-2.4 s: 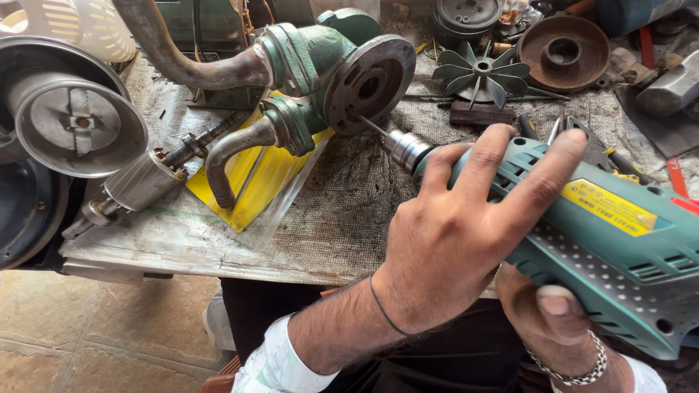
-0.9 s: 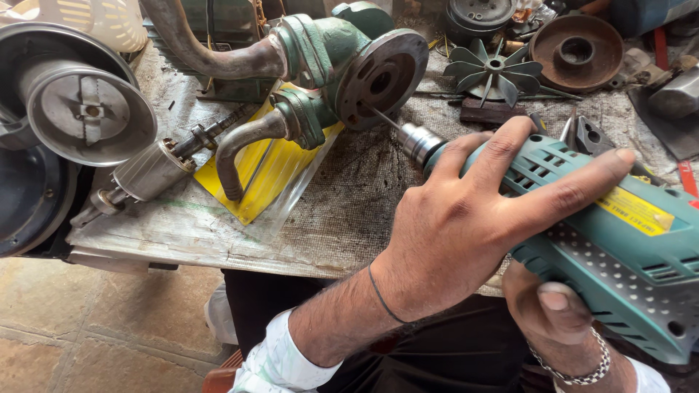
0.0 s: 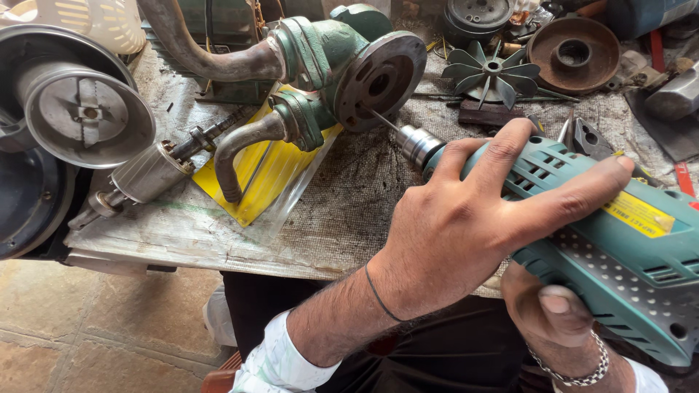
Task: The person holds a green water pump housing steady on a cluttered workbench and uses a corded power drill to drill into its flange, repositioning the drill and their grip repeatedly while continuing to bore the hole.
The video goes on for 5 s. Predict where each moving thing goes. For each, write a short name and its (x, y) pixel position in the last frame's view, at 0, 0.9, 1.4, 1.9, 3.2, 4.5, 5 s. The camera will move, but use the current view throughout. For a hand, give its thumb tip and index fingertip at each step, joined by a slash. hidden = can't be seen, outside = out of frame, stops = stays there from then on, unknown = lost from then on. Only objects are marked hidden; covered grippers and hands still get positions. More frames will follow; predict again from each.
right hand: (591, 282)/(531, 244) (584, 284)/(528, 247) (587, 280)/(527, 247) (580, 287)/(525, 237) (569, 294)/(541, 231) (561, 291)/(547, 222) (575, 280)/(531, 235)

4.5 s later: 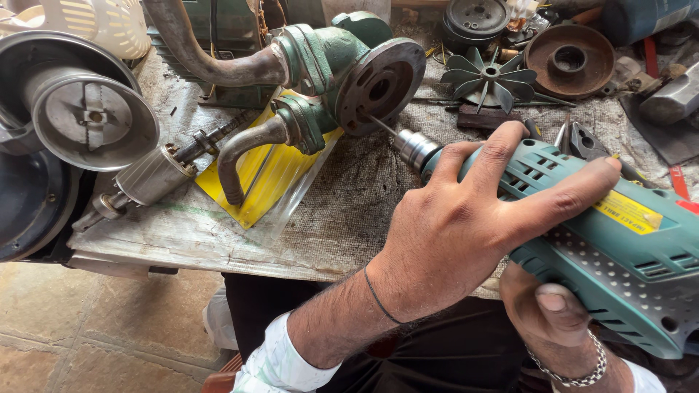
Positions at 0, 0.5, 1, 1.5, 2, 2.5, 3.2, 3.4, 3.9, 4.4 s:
left hand: (508, 191)/(604, 188) (516, 187)/(605, 184) (520, 186)/(607, 181) (520, 185)/(604, 180) (516, 185)/(604, 182) (520, 186)/(605, 178) (527, 186)/(616, 177) (524, 186)/(616, 179) (527, 186)/(616, 177) (519, 186)/(607, 179)
right hand: (558, 294)/(545, 225) (572, 283)/(529, 238) (581, 277)/(529, 239) (580, 278)/(527, 240) (566, 285)/(534, 226) (560, 286)/(540, 229) (568, 284)/(536, 229) (592, 264)/(525, 236) (561, 286)/(542, 226) (579, 275)/(528, 232)

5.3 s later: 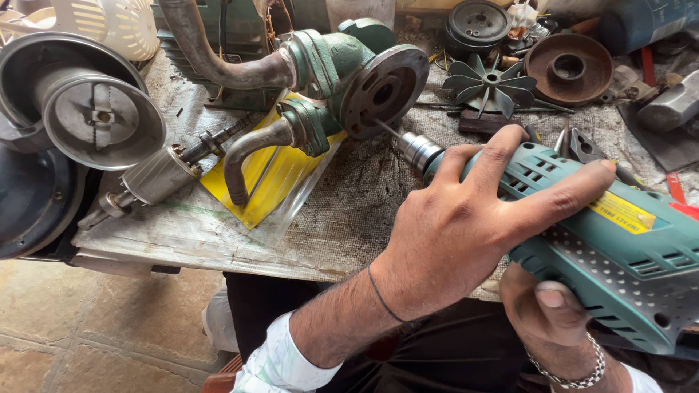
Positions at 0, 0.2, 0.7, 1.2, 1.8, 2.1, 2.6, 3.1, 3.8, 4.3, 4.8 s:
left hand: (519, 191)/(600, 183) (520, 190)/(602, 183) (517, 190)/(603, 184) (521, 191)/(602, 181) (520, 193)/(599, 176) (523, 193)/(598, 175) (530, 210)/(596, 170) (522, 214)/(590, 155) (525, 221)/(562, 117) (514, 213)/(549, 114) (530, 236)/(553, 120)
right hand: (572, 282)/(530, 241) (561, 292)/(546, 230) (573, 284)/(531, 233) (581, 276)/(532, 246) (559, 285)/(536, 236) (558, 287)/(544, 233) (561, 291)/(543, 228) (548, 286)/(551, 225) (550, 285)/(545, 231) (546, 285)/(550, 233) (561, 292)/(534, 208)

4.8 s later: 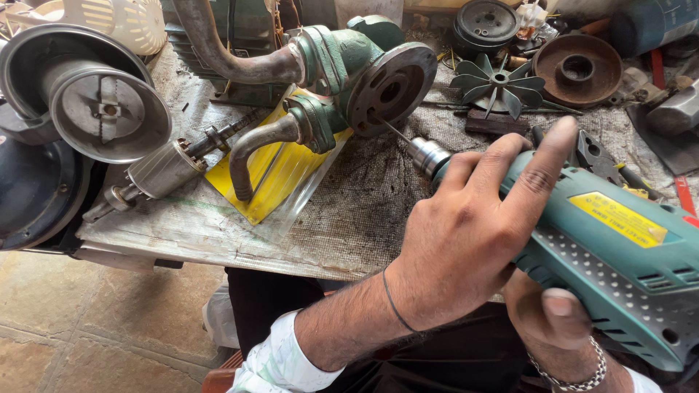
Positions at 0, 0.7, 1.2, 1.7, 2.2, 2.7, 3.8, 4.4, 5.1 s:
teal corded power drill: (596, 236) (597, 237) (590, 230) (594, 235) (594, 236) (593, 233) (581, 210) (577, 203) (592, 200)
left hand: (535, 238)/(563, 121) (538, 239)/(562, 121) (518, 223)/(556, 116) (513, 232)/(562, 120) (515, 231)/(560, 121) (518, 228)/(557, 122) (498, 204)/(546, 102) (496, 205)/(542, 114) (517, 214)/(556, 100)
right hand: (565, 294)/(539, 210) (563, 298)/(539, 209) (556, 289)/(544, 228) (567, 299)/(537, 233) (567, 299)/(536, 221) (564, 296)/(546, 207) (541, 255)/(535, 230) (497, 250)/(514, 225) (588, 319)/(654, 257)

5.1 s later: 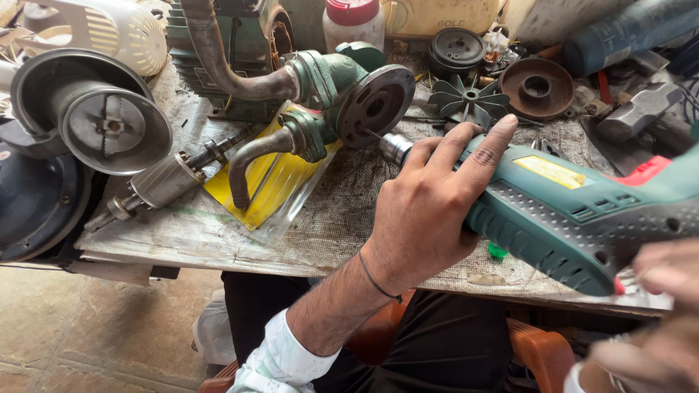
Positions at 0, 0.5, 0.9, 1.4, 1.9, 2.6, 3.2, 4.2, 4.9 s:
teal corded power drill: (552, 198) (558, 197) (549, 202) (548, 217) (530, 214) (521, 214) (516, 211) (518, 217) (519, 210)
left hand: (492, 215)/(514, 113) (490, 217)/(524, 121) (483, 221)/(513, 128) (478, 233)/(522, 144) (452, 222)/(499, 147) (437, 215)/(392, 174) (449, 191)/(466, 182) (465, 200)/(464, 194) (480, 214)/(469, 193)
right hand: (559, 307)/(609, 247) (626, 231)/(621, 196) (598, 207)/(609, 181) (614, 232)/(617, 194) (509, 194)/(532, 157) (472, 244)/(483, 158) (475, 238)/(463, 153) (468, 245)/(496, 177) (470, 234)/(485, 164)

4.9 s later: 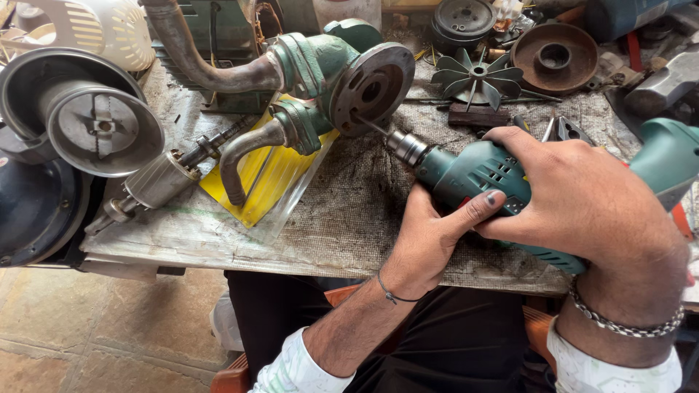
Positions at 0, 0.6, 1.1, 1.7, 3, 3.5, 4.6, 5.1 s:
teal corded power drill: (535, 194) (541, 195) (542, 196) (553, 200) (555, 207) (556, 204) (541, 202) (535, 205)
left hand: (492, 201)/(480, 177) (483, 222)/(395, 156) (496, 191)/(512, 138) (496, 201)/(514, 142) (492, 206)/(512, 144) (496, 201)/(513, 142) (481, 203)/(497, 147) (471, 206)/(495, 147)
right hand: (482, 221)/(499, 145) (490, 229)/(493, 137) (483, 230)/(516, 162) (485, 233)/(524, 160) (489, 241)/(514, 165) (488, 238)/(515, 161) (477, 234)/(510, 161) (479, 236)/(512, 174)

